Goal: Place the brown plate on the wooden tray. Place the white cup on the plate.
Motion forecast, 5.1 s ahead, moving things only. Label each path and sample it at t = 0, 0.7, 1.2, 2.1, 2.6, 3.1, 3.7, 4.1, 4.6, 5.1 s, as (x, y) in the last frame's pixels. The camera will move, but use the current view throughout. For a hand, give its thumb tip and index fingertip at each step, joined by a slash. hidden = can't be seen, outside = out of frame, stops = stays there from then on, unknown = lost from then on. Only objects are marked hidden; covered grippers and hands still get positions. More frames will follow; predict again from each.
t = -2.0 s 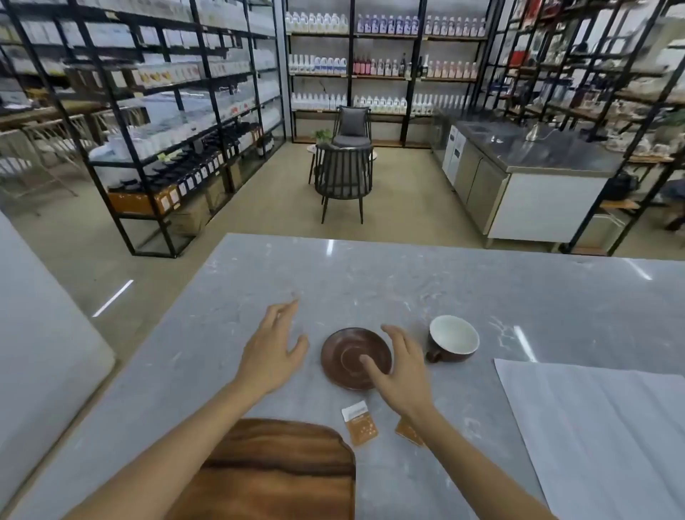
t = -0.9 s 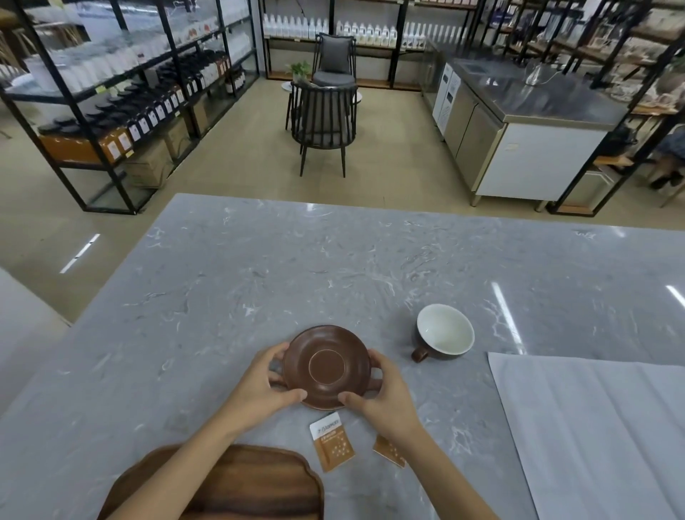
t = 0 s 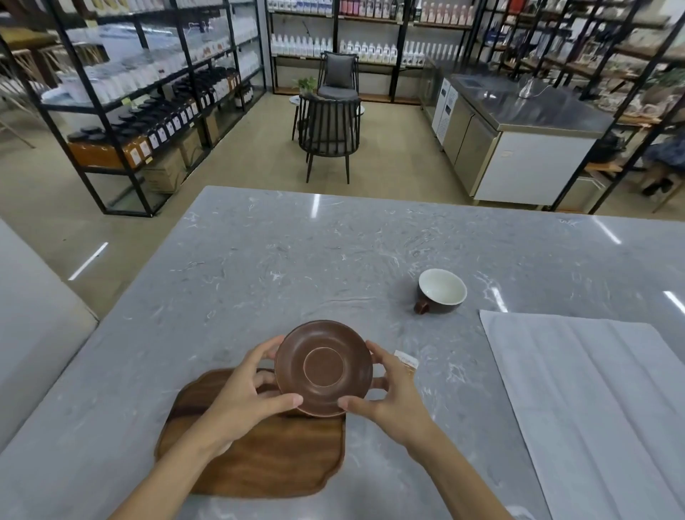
brown plate: (323, 368) (280, 422) (277, 424) (276, 422) (277, 419) (280, 418) (273, 425) stops
left hand: (303, 404)/(285, 340) (247, 466)/(236, 389) (232, 471)/(226, 400) (226, 475)/(219, 405) (223, 471)/(217, 405) (222, 470)/(218, 408) (224, 369)/(222, 345) (347, 296)/(350, 281) (422, 270)/(424, 260) (421, 288)/(429, 271)
right hand: (336, 401)/(364, 341) (284, 488)/(312, 400) (274, 486)/(310, 405) (268, 487)/(311, 418) (262, 489)/(309, 418) (263, 489)/(308, 418) (358, 408)/(360, 395) (423, 340)/(412, 336) (424, 302)/(411, 303) (420, 303)/(410, 300)

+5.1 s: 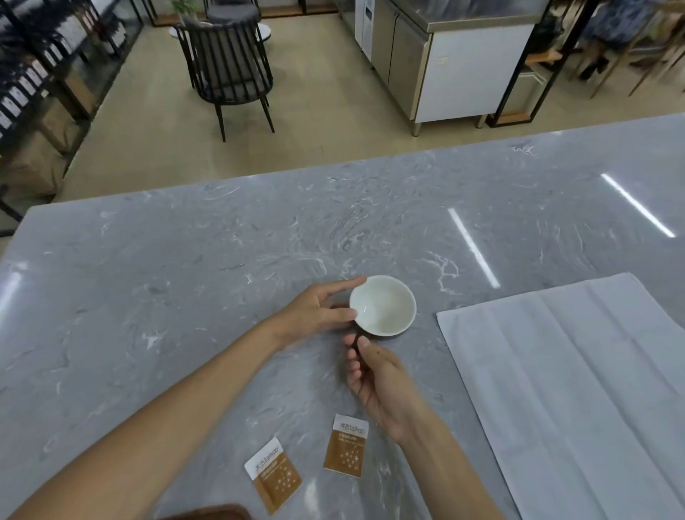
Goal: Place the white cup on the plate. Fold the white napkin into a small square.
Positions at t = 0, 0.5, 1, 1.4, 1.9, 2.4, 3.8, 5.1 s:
white and brown cup: (382, 307) (371, 327) (316, 403) (228, 514) outside outside outside outside
left hand: (355, 315)/(362, 282) (348, 342)/(347, 302) (288, 433)/(286, 373) outside/(191, 479) outside outside outside outside
right hand: (356, 339)/(341, 342) (355, 366)/(337, 375) (297, 463)/(274, 483) outside outside outside outside outside

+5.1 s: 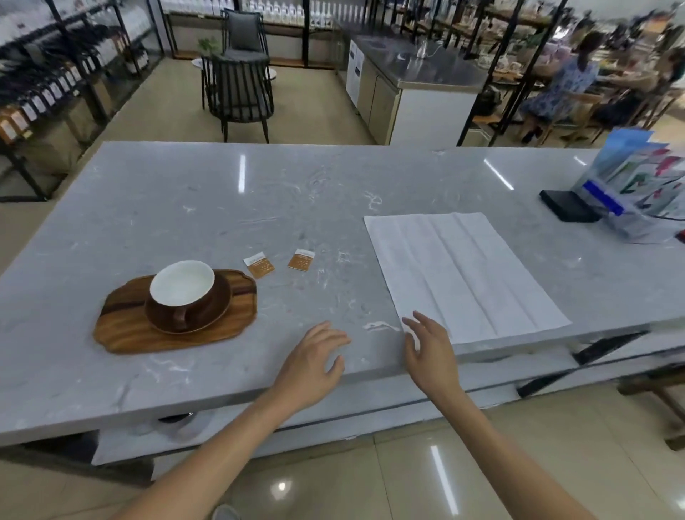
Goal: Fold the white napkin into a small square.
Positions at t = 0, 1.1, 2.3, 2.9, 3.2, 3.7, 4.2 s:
white napkin: (458, 272) (431, 283) (409, 279) (407, 292) (407, 289) (418, 273) (430, 247)
left hand: (341, 356)/(348, 335) (374, 342)/(379, 338) (355, 223)/(352, 229) (354, 235)/(351, 229) (351, 235)/(353, 229) (360, 222)/(367, 223) (374, 213)/(376, 208)
right hand: (410, 337)/(405, 323) (521, 360)/(509, 344) (499, 235)/(497, 236) (483, 252)/(485, 249) (480, 250)/(481, 241) (490, 225)/(491, 223) (506, 197)/(508, 194)

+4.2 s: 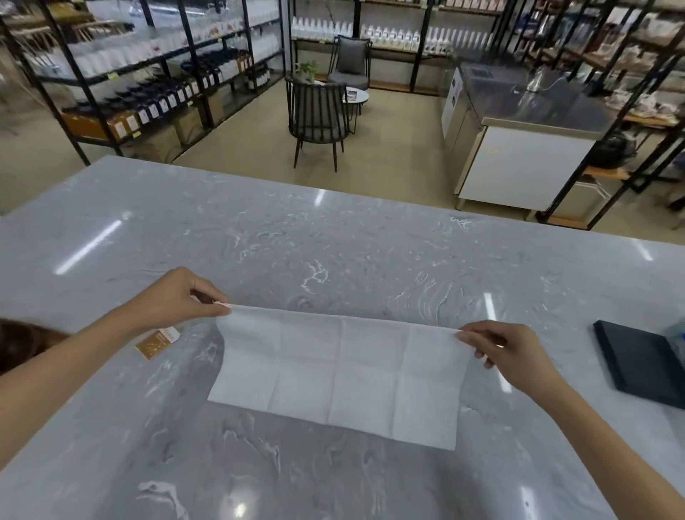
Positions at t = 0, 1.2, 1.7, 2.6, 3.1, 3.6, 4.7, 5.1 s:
white napkin: (337, 372) (285, 350) (298, 337) (305, 405) (303, 415) (303, 415) (303, 415) (296, 421)
left hand: (226, 315)/(230, 309) (144, 297)/(149, 293) (178, 274)/(183, 270) (148, 467)/(158, 453) (154, 460)/(158, 464) (279, 380)/(288, 351) (341, 372)/(354, 353) (395, 383)/(413, 365)
right hand: (465, 339)/(461, 339) (428, 346)/(426, 344) (431, 323)/(430, 319) (431, 505)/(422, 493) (418, 490)/(420, 489) (291, 384)/(299, 353) (406, 479)/(437, 470) (413, 488)/(429, 498)

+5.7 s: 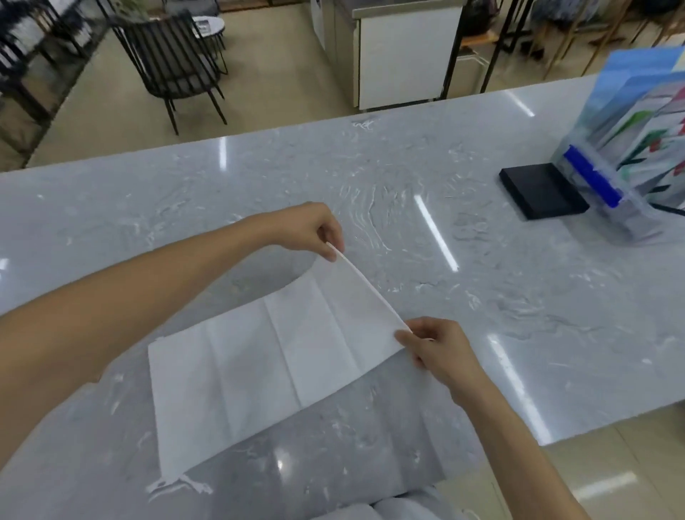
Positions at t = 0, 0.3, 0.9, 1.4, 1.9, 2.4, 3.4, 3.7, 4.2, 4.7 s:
white napkin: (278, 354) (286, 312) (186, 165) (219, 327) (229, 357) (264, 321) stops
left hand: (333, 260)/(338, 254) (264, 197)/(261, 194) (13, 54)/(21, 42) (130, 409)/(136, 398) (129, 429)/(135, 410) (189, 299)/(193, 295) (204, 292)/(197, 297) (224, 298)/(212, 285) (244, 341)/(224, 313) (229, 381)/(221, 358)
right hand: (401, 335)/(399, 336) (381, 230)/(379, 234) (241, 16)/(237, 22) (323, 321)/(314, 324) (320, 365)/(310, 356) (298, 257)/(297, 244) (298, 262)/(303, 262) (281, 269)/(290, 255) (285, 320)/(296, 283) (315, 355)/(333, 335)

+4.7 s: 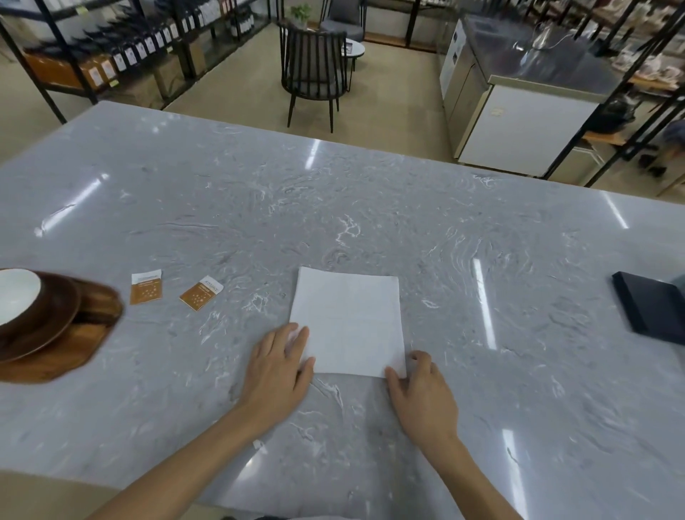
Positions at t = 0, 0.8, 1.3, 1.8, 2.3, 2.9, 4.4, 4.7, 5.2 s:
white napkin: (348, 323) (340, 337) (384, 340) (393, 293) (350, 391) (343, 372) (345, 378) (353, 366) (346, 358)
left hand: (310, 360)/(303, 336) (390, 342)/(414, 346) (377, 277)/(376, 278) (338, 271)/(346, 268) (285, 438)/(294, 432) (300, 339)/(302, 330) (319, 395)/(303, 355) (325, 342)/(344, 315) (331, 443)/(341, 413)
right hand: (390, 372)/(410, 361) (391, 363)/(399, 360) (458, 339)/(463, 333) (454, 304)/(454, 300) (419, 464)/(412, 452) (400, 351)/(400, 335) (392, 379)/(387, 347) (400, 417)/(391, 388) (388, 425)/(382, 411)

